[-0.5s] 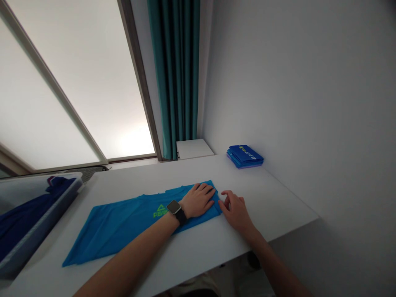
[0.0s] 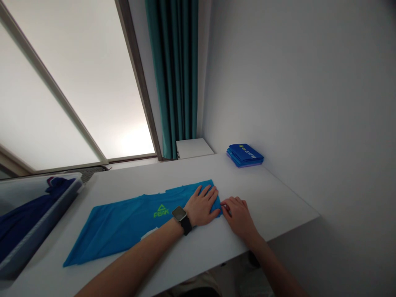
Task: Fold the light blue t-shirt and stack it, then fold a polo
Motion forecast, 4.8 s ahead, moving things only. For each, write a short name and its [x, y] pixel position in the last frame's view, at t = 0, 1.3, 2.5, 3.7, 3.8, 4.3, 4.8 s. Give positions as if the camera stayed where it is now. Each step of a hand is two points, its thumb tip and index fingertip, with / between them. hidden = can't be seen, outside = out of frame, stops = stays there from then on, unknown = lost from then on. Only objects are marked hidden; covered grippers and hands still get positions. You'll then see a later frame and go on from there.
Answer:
light blue t-shirt: [150, 215] [164, 215] [164, 213] [165, 210] [166, 210] [165, 211] [168, 209]
left hand: [220, 211]/[220, 193] [147, 219]/[156, 201] [111, 216]/[116, 210] [147, 238]/[158, 215] [149, 237]/[160, 214] [146, 244]/[162, 217] [175, 241]/[178, 213]
right hand: [224, 206]/[221, 208] [180, 203]/[184, 188] [190, 194]/[193, 182] [185, 191]/[189, 178] [184, 189]/[187, 176] [176, 186]/[185, 175] [169, 182]/[171, 171]

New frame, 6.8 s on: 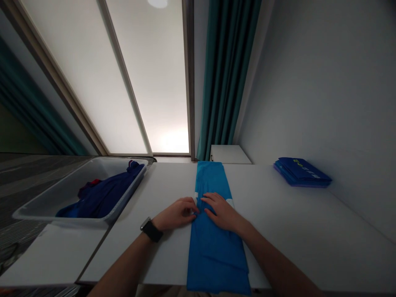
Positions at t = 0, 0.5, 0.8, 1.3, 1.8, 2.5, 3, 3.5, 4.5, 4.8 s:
left hand: [196, 217]/[199, 216] [192, 218]/[195, 219] [193, 215]/[195, 218] [193, 214]/[197, 218] [194, 214]/[195, 219] [192, 178]/[193, 181] [198, 176]/[195, 181] [197, 178]/[195, 180] [200, 185]/[203, 178] [200, 184]/[203, 178]
right hand: [206, 210]/[200, 200] [207, 210]/[200, 200] [207, 210]/[200, 200] [207, 210]/[200, 200] [206, 212]/[200, 200] [200, 229]/[195, 205] [199, 229]/[194, 205] [199, 230]/[194, 206] [214, 198]/[214, 185] [214, 196]/[214, 183]

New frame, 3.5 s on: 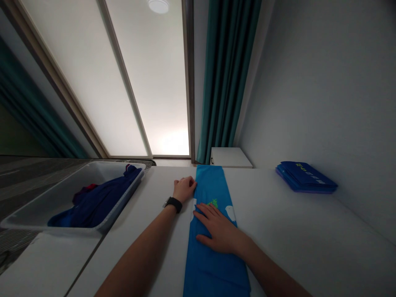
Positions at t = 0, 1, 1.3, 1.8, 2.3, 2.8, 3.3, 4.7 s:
light blue t-shirt: [213, 215] [214, 216] [214, 217] [214, 217] [215, 217] [214, 221] stops
left hand: [196, 182]/[194, 185] [199, 190]/[202, 183] [199, 190]/[202, 183] [201, 190]/[201, 182] [206, 211]/[210, 194] [208, 263]/[219, 232] [210, 293]/[222, 249] [208, 264]/[203, 272]
right hand: [197, 240]/[192, 213] [213, 204]/[213, 190] [213, 202]/[213, 189] [214, 197]/[216, 185] [214, 201]/[216, 186] [219, 259]/[213, 225] outside/[212, 262] [219, 270]/[219, 268]

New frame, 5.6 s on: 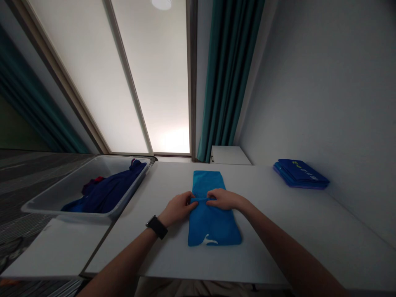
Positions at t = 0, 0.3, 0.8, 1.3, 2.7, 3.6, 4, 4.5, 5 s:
left hand: [197, 203]/[195, 203] [196, 202]/[196, 204] [194, 196]/[195, 199] [194, 198]/[195, 196] [204, 225]/[206, 202] [206, 224]/[209, 204] [206, 225]/[209, 204] [205, 225]/[209, 204] [228, 220]/[220, 201]
right hand: [206, 203]/[208, 204] [205, 202]/[207, 203] [205, 195]/[207, 199] [205, 197]/[207, 198] [206, 195]/[209, 194] [227, 181]/[224, 185] [218, 192]/[220, 195] [221, 194]/[222, 197] [221, 195]/[222, 197]

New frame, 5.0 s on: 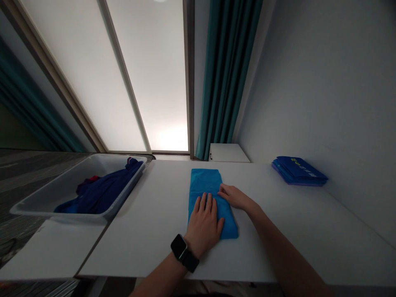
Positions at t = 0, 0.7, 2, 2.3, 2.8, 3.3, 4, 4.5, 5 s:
left hand: [226, 218]/[218, 199] [224, 221]/[216, 198] [232, 222]/[228, 201] [235, 226]/[228, 201] [229, 219]/[226, 199] [204, 222]/[206, 202] [181, 205]/[188, 192] [191, 215]/[198, 199] [205, 242]/[209, 234]
right hand: [219, 193]/[220, 195] [226, 209]/[216, 201] [242, 198]/[227, 191] [244, 199]/[228, 191] [243, 198]/[234, 190] [205, 218]/[206, 200] [205, 218]/[207, 200] [205, 228]/[203, 205] [217, 240]/[209, 232]

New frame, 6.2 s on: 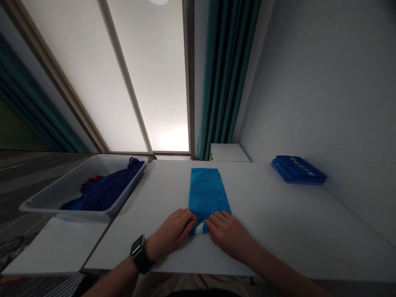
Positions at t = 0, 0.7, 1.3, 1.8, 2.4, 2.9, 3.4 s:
left hand: [194, 222]/[194, 228] [196, 225]/[205, 221] [189, 252]/[196, 208] [190, 215]/[189, 204] [190, 202]/[191, 193] [190, 205]/[192, 200] [196, 212]/[200, 208]
right hand: [211, 229]/[210, 229] [211, 231]/[207, 221] [219, 240]/[212, 235] [208, 193]/[210, 196] [201, 182]/[205, 185] [200, 180]/[205, 183] [199, 203]/[196, 191]

